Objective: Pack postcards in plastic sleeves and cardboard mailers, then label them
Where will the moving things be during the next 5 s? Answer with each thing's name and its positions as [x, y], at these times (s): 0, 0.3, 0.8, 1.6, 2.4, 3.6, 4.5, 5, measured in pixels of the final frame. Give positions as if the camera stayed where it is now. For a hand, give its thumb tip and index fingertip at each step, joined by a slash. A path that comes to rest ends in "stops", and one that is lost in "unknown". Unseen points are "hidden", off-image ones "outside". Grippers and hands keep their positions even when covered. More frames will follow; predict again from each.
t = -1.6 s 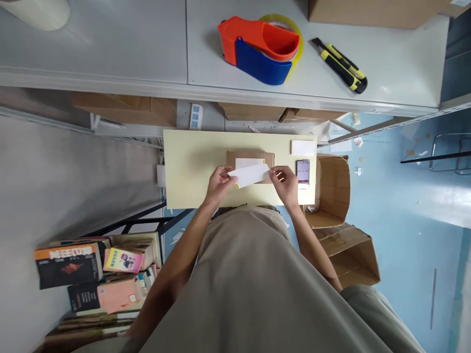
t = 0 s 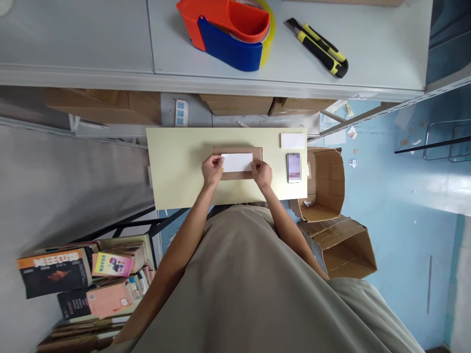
white adhesive label: [237, 163] [238, 162] [237, 162] [234, 163] [231, 162] [236, 163] [261, 183] [342, 186]
small cardboard mailer box: [238, 163] [238, 163] [238, 163] [238, 163] [238, 163] [241, 163] [259, 196] [324, 200]
left hand: [223, 157]/[222, 158] [223, 157]/[223, 158] [223, 157]/[223, 158] [226, 164]/[224, 159] [222, 171]/[217, 156] [217, 179]/[209, 167] [236, 193]/[235, 191] [329, 208]/[323, 201]
right hand: [253, 163]/[251, 167] [253, 164]/[252, 168] [251, 167]/[251, 168] [238, 156]/[237, 158] [221, 155]/[234, 161] [262, 171]/[265, 172] [276, 209]/[273, 204] [369, 200]/[356, 204]

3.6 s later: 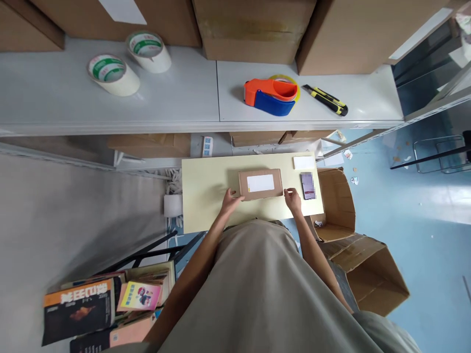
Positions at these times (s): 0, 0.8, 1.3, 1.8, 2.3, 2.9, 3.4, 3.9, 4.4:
white adhesive label: [261, 182] [287, 197] [356, 196] hidden hidden hidden hidden hidden hidden
small cardboard mailer box: [261, 183] [279, 213] [339, 214] [329, 207] [310, 184] [310, 184] hidden hidden hidden
left hand: [245, 197]/[236, 188] [266, 208]/[264, 206] [350, 217]/[343, 211] [347, 199]/[343, 189] [346, 179]/[349, 174] [340, 207]/[339, 197] [300, 246]/[292, 234] [217, 349]/[206, 338] outside
right hand: [284, 188]/[285, 189] [305, 218]/[299, 216] [385, 206]/[374, 213] unknown

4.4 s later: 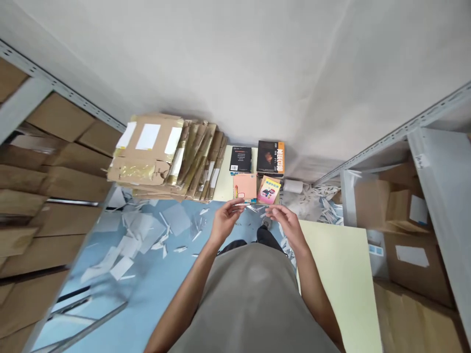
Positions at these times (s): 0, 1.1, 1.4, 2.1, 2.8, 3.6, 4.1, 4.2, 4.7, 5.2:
small yellow and pink booklet: [269, 190] [269, 191] [268, 191] [305, 256] [393, 337] [402, 348] outside outside [407, 343] outside
left hand: [243, 211]/[243, 201] [237, 190]/[239, 186] [238, 186]/[241, 181] [299, 246]/[295, 246] [387, 349]/[376, 336] [401, 347]/[383, 328] outside outside/[411, 341] outside/[399, 332] [409, 352]/[403, 325]
right hand: [273, 208]/[269, 208] [268, 189]/[280, 187] [276, 189]/[277, 190] [317, 270]/[317, 266] [389, 347]/[381, 329] outside outside outside outside outside

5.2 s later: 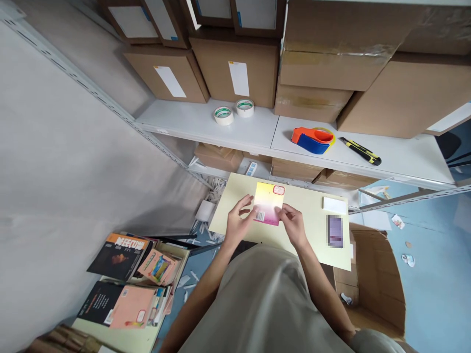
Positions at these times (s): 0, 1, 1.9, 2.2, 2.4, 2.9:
small yellow and pink booklet: [269, 203] [269, 206] [258, 207] [259, 208] [255, 209] [246, 215]
left hand: [259, 208]/[254, 198] [257, 210]/[254, 206] [252, 212]/[248, 207] [263, 221]/[257, 212] [256, 220]/[254, 210] [236, 223]/[235, 221]
right hand: [276, 207]/[271, 212] [280, 209]/[281, 200] [269, 214]/[267, 209] [260, 214]/[252, 211] [254, 212]/[251, 214] [244, 216]/[244, 214]

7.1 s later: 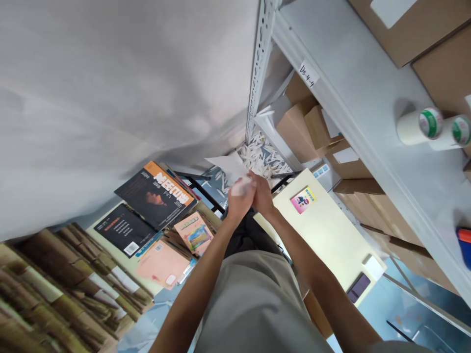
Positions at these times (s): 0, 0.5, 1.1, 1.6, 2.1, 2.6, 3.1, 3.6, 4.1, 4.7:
small yellow and pink booklet: [302, 199] [302, 199] [302, 199] [302, 199] [302, 199] [302, 199] [302, 199] [315, 196] [345, 240] [326, 253]
translucent white wrapping sheet: [233, 171] [256, 180] [412, 301] [333, 251] [306, 236] [306, 238] [307, 234] stops
left hand: [252, 182]/[249, 178] [247, 180]/[238, 174] [401, 340]/[389, 339] [351, 288]/[357, 291] [323, 276]/[329, 270] [286, 228]/[284, 200] [297, 202]/[299, 191] [312, 192]/[310, 192] [347, 237]/[333, 231] [321, 247]/[317, 245]
right hand: [248, 189]/[247, 173] [280, 185]/[275, 184] outside/[441, 285] [405, 296]/[399, 286] [334, 267]/[329, 260] [311, 231]/[306, 230] [296, 211]/[292, 220] [295, 209]/[290, 217] [322, 232]/[311, 232] [330, 263]/[328, 264]

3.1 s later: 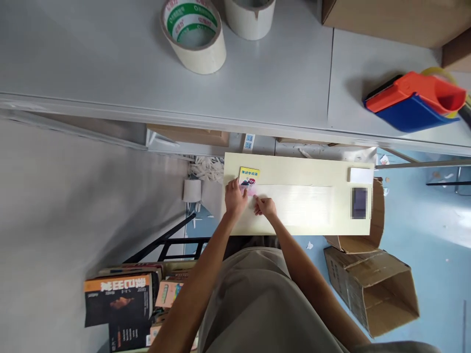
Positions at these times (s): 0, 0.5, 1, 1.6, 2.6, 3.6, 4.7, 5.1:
small yellow and pink booklet: [248, 179] [252, 173] [298, 195] [309, 204] [308, 198] [306, 201] [287, 202] [291, 202]
translucent white wrapping sheet: [280, 206] [280, 206] [280, 206] [280, 206] [274, 201] [274, 200] [287, 202] [291, 203]
left hand: [245, 190]/[240, 179] [247, 171]/[246, 173] [296, 192]/[287, 193] [302, 202]/[299, 203] [303, 202]/[300, 205] [314, 215]/[311, 205] [290, 217]/[294, 221] [299, 222]/[301, 227]
right hand: [254, 195]/[255, 207] [253, 193]/[254, 205] [285, 196]/[279, 202] [319, 209]/[318, 211] [303, 212]/[300, 213] [309, 197]/[309, 199] [288, 185]/[287, 184] [307, 187]/[303, 185]

